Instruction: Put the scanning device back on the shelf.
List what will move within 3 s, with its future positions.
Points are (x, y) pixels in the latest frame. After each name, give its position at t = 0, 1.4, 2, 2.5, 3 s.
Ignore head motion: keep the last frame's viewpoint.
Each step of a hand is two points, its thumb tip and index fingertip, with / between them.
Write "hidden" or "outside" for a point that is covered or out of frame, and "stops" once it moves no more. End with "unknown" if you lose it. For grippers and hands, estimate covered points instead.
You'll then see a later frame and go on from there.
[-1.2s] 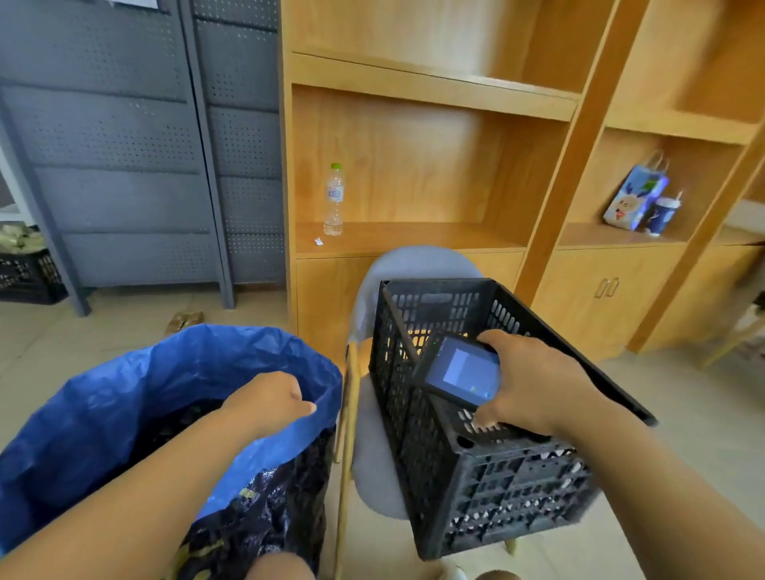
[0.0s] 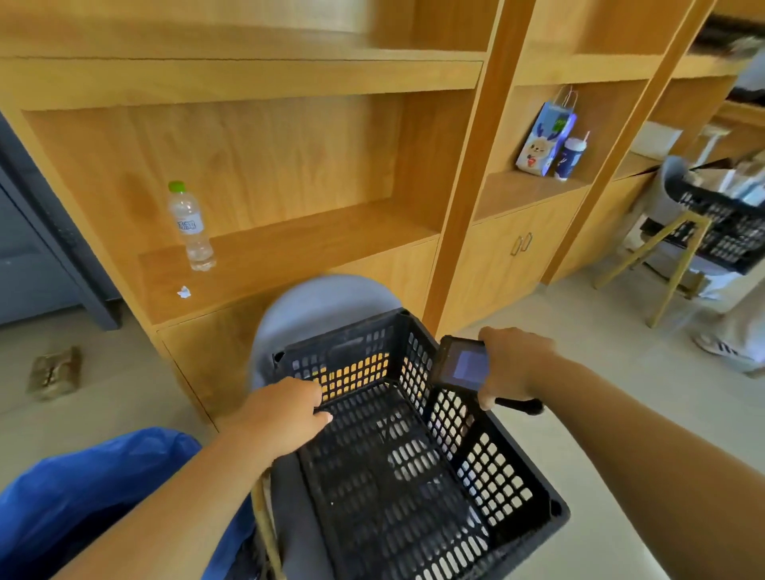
black handheld scanner: (480, 372) (747, 179) (646, 94) (572, 48) (545, 43)
left hand: (332, 409)/(314, 410) (613, 198)/(589, 201) (573, 127)/(557, 128) (543, 87)/(532, 91) (529, 86)/(535, 84)
right hand: (479, 403)/(485, 354) (750, 201)/(742, 173) (640, 110)/(651, 88) (566, 54)/(572, 49) (543, 42)/(548, 42)

